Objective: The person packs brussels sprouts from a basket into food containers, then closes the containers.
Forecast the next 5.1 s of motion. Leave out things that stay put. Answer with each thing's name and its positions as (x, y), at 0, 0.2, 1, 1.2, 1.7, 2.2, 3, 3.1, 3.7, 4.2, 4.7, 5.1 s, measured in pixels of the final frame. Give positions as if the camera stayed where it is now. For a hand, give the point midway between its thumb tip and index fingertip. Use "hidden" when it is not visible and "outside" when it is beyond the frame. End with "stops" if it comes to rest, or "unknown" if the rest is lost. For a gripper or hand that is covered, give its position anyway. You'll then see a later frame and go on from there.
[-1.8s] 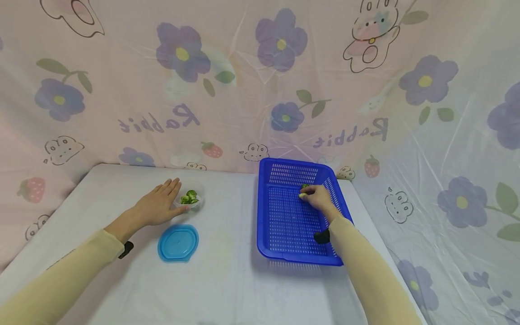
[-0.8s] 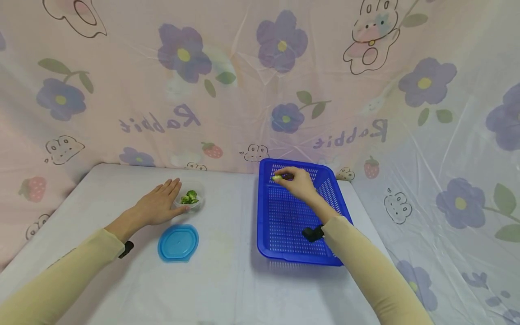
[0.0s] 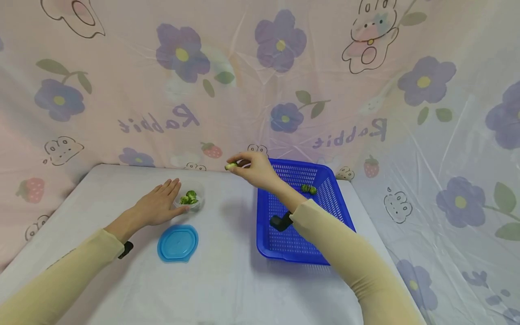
halved brussels sprout: (231, 166) (215, 168) (193, 191) (193, 191) (195, 195) stops
right hand: (229, 167) (214, 169) (193, 190) (193, 191) (193, 190) (189, 176) (245, 159) (256, 159) (296, 170) (305, 178) (307, 184) (306, 186)

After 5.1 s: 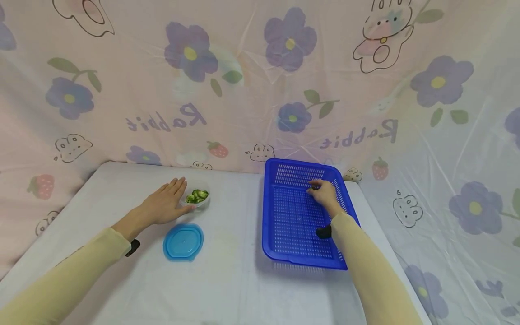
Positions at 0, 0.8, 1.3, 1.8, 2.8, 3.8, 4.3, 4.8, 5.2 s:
dark green brussels sprout: (314, 187) (312, 190) (309, 193) (304, 185) (262, 164) (203, 180) (194, 193) (186, 197) (185, 197)
right hand: (313, 187) (313, 193) (311, 193) (305, 184) (262, 165) (202, 181) (192, 194) stops

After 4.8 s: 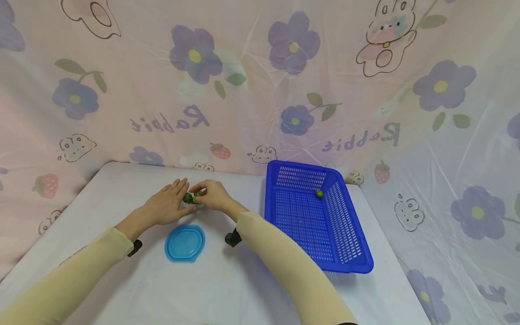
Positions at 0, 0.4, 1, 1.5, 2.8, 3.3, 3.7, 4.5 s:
right hand: (193, 196) (194, 194) (219, 174) (263, 161) (316, 184) (314, 186) (315, 191) (313, 196)

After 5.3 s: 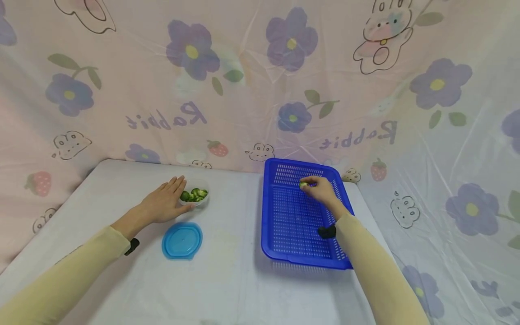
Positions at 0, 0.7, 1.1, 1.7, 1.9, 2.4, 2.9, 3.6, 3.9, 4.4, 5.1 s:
halved brussels sprout: (303, 185) (290, 168) (271, 163) (226, 160) (212, 166) (197, 187) (194, 193) stops
right hand: (304, 185) (290, 167) (270, 161) (224, 160) (210, 166) (195, 186) (192, 193) (193, 186) (196, 181) (202, 203) (201, 233)

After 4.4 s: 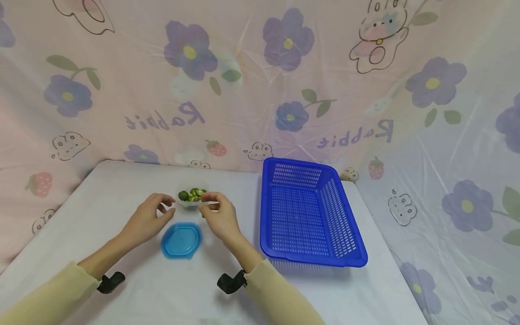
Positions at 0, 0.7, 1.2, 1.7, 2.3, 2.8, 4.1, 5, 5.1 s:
light blue plastic lid: (181, 240) (181, 240) (180, 240) (180, 241) (183, 223) (189, 201) (192, 190) stops
left hand: (174, 207) (165, 232) (165, 235) (165, 234) (168, 218) (175, 196) (179, 187) (186, 191) (188, 191)
right hand: (200, 202) (200, 232) (198, 237) (199, 237) (203, 217) (208, 196) (207, 187) stops

